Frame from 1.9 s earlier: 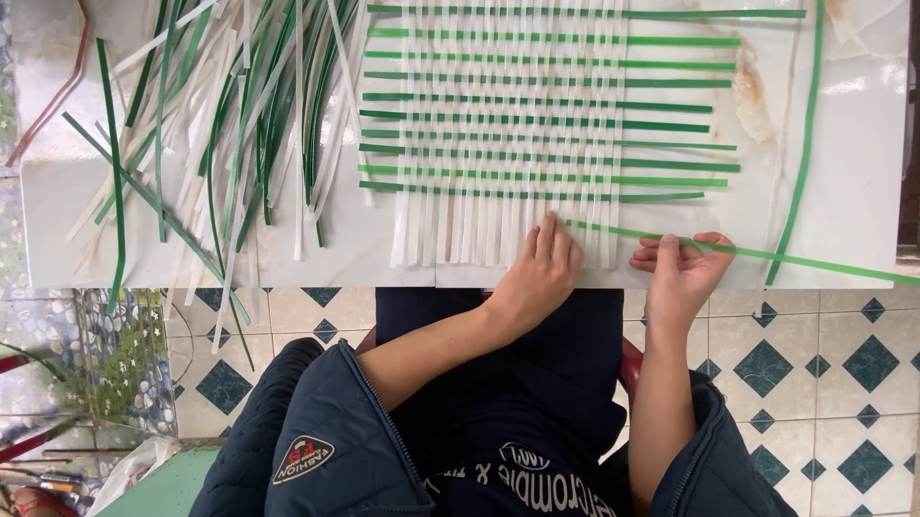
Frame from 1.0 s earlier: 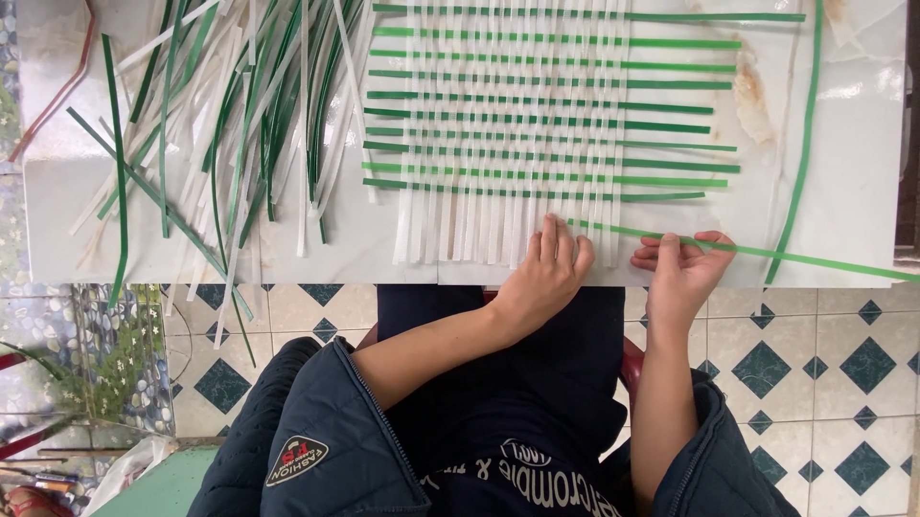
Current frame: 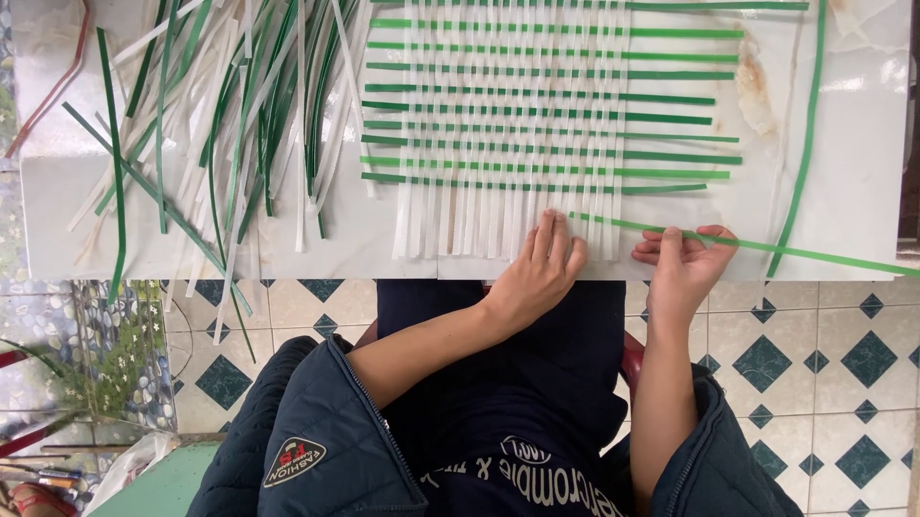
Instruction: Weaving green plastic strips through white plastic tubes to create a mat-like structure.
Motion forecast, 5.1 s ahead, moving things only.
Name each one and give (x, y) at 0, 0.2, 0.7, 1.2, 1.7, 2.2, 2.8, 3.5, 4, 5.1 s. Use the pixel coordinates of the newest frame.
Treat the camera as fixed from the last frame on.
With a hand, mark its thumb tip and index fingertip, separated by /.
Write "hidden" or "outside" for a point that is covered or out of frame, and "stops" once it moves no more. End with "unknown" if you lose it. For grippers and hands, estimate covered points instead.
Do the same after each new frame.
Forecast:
left hand: (570, 257)/(572, 240) (566, 255)/(571, 237) (559, 255)/(556, 242) (551, 249)/(550, 246) (547, 246)/(550, 248) (550, 251)/(549, 247) (554, 246)/(553, 243) (551, 243)/(548, 250) (552, 247)/(556, 248) (559, 250)/(557, 249)

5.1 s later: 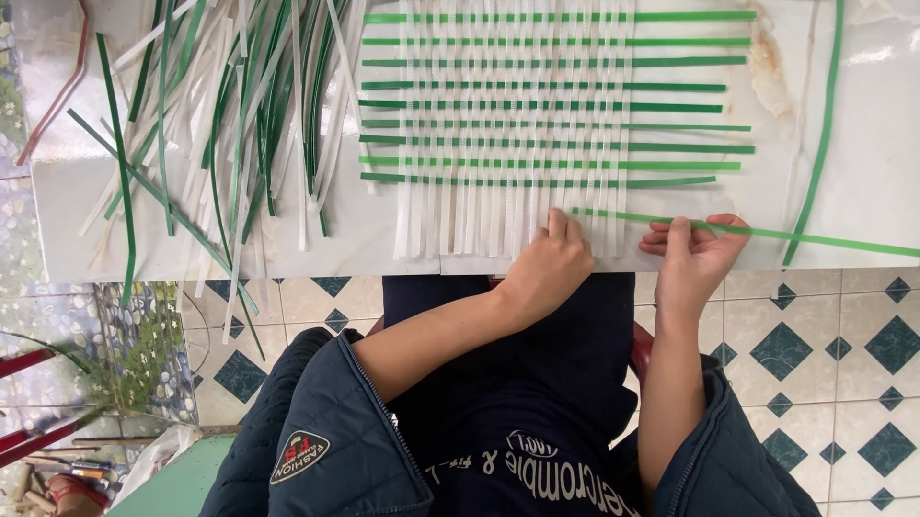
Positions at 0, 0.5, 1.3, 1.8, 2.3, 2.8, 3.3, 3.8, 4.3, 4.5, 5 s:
light green plastic strip: (752, 231) (753, 233) (754, 232) (753, 233) (750, 231) (746, 229) (747, 227) (744, 226) (736, 228) (734, 228) (731, 222)
left hand: (563, 246)/(561, 245) (564, 249)/(561, 245) (566, 250)/(566, 240) (565, 243)/(562, 239) (556, 239)/(561, 225) (566, 251)/(565, 224) (557, 260)/(573, 195) (548, 256)/(561, 207) (556, 240)/(547, 217) stops
right hand: (683, 219)/(713, 215) (683, 219)/(713, 215) (685, 220)/(715, 218) (685, 221)/(716, 219) (681, 224)/(713, 220) (670, 217)/(701, 215) (666, 216)/(695, 213) (665, 215)/(696, 213) (665, 217)/(697, 215) (658, 218)/(689, 215) (653, 216)/(682, 212)

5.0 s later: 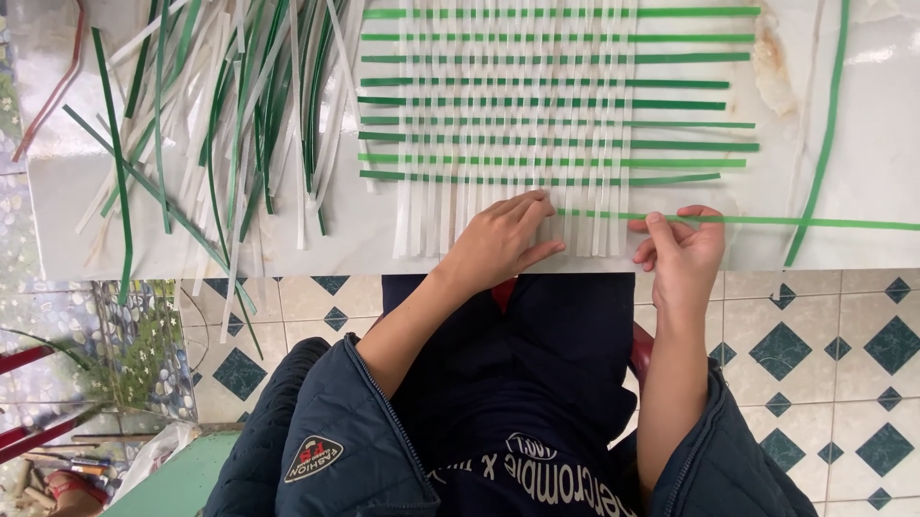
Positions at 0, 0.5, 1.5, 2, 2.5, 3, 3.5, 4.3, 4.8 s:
left hand: (561, 244)/(547, 214) (537, 265)/(548, 211) (540, 235)/(541, 232) (535, 243)/(539, 224) (539, 233)/(536, 216) (538, 242)/(545, 199) (523, 248)/(537, 205) (532, 229)/(532, 227) (538, 237)/(531, 233)

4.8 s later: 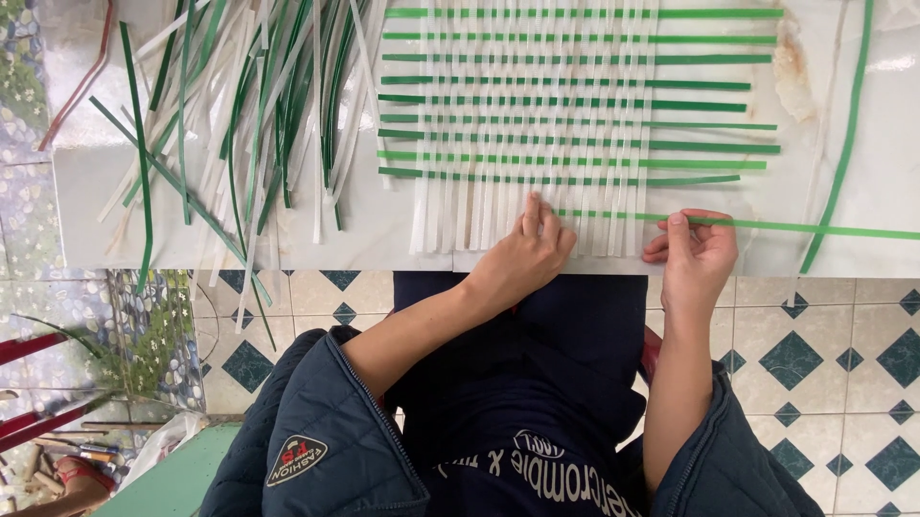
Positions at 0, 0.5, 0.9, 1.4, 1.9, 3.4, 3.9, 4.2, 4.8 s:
left hand: (555, 235)/(548, 232) (537, 236)/(547, 222) (524, 234)/(550, 200) (537, 244)/(557, 201) (536, 236)/(547, 196) (537, 239)/(550, 194) (523, 239)/(543, 190) (528, 257)/(545, 192) (523, 256)/(548, 197)
right hand: (681, 214)/(688, 212) (680, 214)/(688, 213) (671, 215)/(706, 213) (666, 213)/(702, 213) (676, 219)/(712, 216) (671, 219)/(704, 214) stops

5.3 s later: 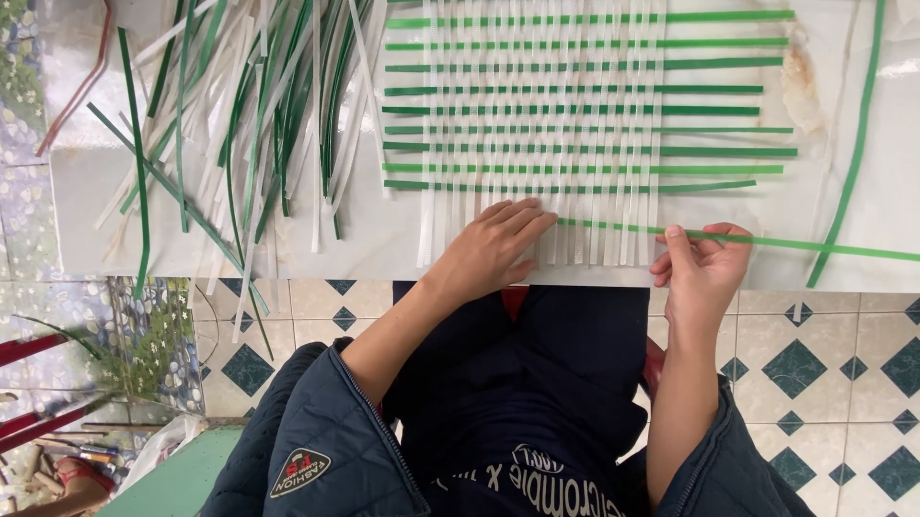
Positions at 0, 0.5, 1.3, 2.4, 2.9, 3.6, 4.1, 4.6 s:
light green plastic strip: (733, 238) (734, 229) (733, 233) (732, 231) (727, 221) (720, 225) stops
left hand: (530, 265)/(551, 222) (544, 259)/(557, 216) (553, 259)/(554, 220) (548, 258)/(546, 230) (547, 243)/(535, 230) (546, 259)/(544, 216) (537, 252)/(546, 209) (538, 238)/(532, 220)
right hand: (677, 226)/(710, 227) (682, 215)/(712, 223) (684, 220)/(714, 226) (691, 216)/(719, 224) (695, 208)/(701, 219) (678, 208)/(681, 222) (685, 207)/(684, 223) (688, 209)/(690, 223)

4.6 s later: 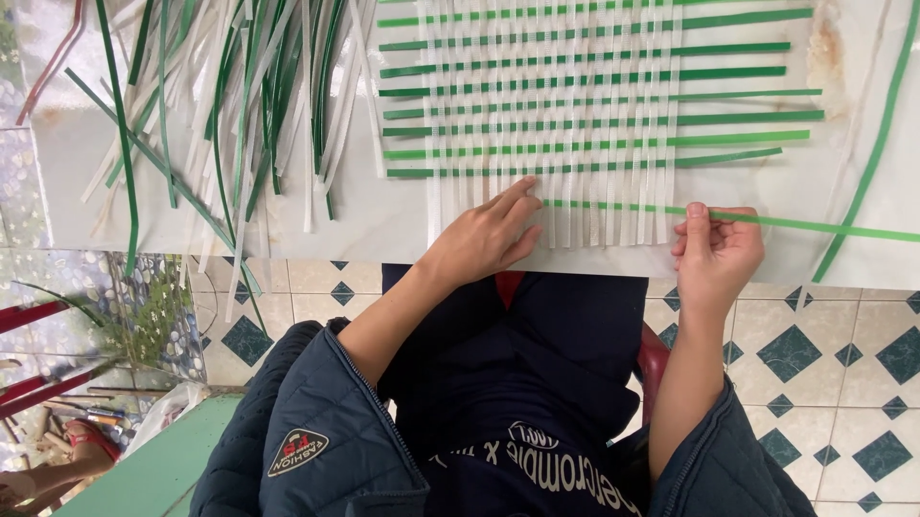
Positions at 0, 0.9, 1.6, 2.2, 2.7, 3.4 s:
left hand: (539, 229)/(532, 210) (528, 249)/(540, 186) (529, 250)/(538, 193) (527, 247)/(527, 204) (529, 244)/(518, 209) (523, 245)/(520, 216)
right hand: (698, 202)/(699, 217) (678, 203)/(682, 222) stops

